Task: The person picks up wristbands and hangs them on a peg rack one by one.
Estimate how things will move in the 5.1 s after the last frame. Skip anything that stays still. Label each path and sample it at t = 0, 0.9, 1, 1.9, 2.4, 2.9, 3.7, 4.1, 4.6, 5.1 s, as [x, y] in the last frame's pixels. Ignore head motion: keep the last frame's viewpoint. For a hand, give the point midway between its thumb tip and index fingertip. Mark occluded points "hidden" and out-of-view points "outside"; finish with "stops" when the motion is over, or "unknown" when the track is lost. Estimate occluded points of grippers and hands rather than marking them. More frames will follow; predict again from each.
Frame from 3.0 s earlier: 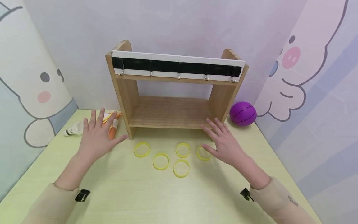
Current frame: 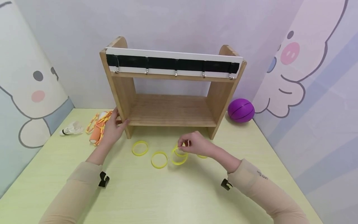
yellow wristband: [180, 156] [147, 121] [143, 116] [118, 77] [122, 81] [120, 81] stops
right hand: [179, 151] [156, 113] [152, 109] [132, 80] [132, 84] [131, 98] [146, 140] [156, 150] [159, 156] [162, 154]

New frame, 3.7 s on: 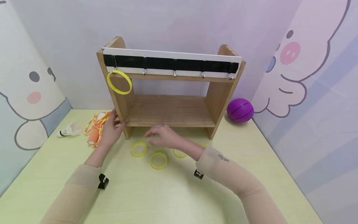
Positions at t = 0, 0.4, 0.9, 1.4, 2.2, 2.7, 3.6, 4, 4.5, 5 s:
yellow wristband: [158, 161] [158, 161] [159, 161] [162, 162] [161, 152] [159, 132] [145, 83] [147, 80] [150, 83] [149, 83]
right hand: [145, 141] [154, 151] [158, 157] [161, 155] [159, 148] [162, 127] [157, 83] [158, 82] [158, 84] [153, 100]

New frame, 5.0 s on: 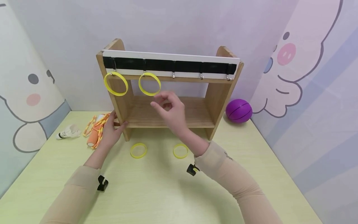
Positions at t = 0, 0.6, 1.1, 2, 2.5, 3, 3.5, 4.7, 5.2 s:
yellow wristband: [139, 151] [139, 151] [139, 151] [139, 150] [141, 151] [144, 151] [150, 150] [163, 119] [175, 89]
right hand: [152, 101] [144, 129] [145, 147] [145, 155] [146, 155] [150, 152] [153, 150] [172, 118] [183, 90]

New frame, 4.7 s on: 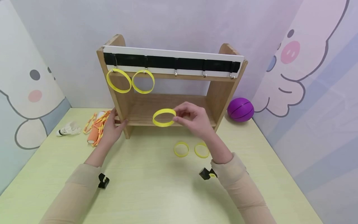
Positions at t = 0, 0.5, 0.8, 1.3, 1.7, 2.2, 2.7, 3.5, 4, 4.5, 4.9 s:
yellow wristband: [164, 118] [177, 87] [177, 82] [175, 83] stops
right hand: [173, 116] [186, 88] [186, 81] [183, 84] [184, 88] [183, 110] [181, 141] [186, 156] [186, 157] [185, 154] [185, 152]

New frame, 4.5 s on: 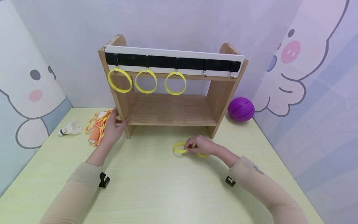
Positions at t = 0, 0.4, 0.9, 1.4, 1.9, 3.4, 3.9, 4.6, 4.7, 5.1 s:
yellow wristband: [180, 148] [182, 149] [187, 149] [194, 137] [200, 119] [201, 85] stops
right hand: [186, 153] [186, 151] [188, 148] [197, 133] [207, 112] [210, 77] [216, 86] [207, 122] [206, 127] [204, 140]

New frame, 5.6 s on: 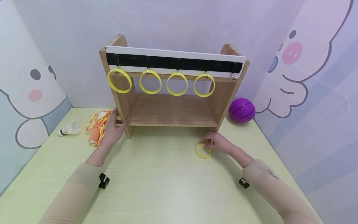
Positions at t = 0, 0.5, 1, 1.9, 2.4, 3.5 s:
yellow wristband: [204, 151] [203, 151] [203, 150] [208, 140] [215, 128] [233, 85]
right hand: [203, 146] [202, 147] [203, 145] [210, 136] [219, 122] [243, 74]

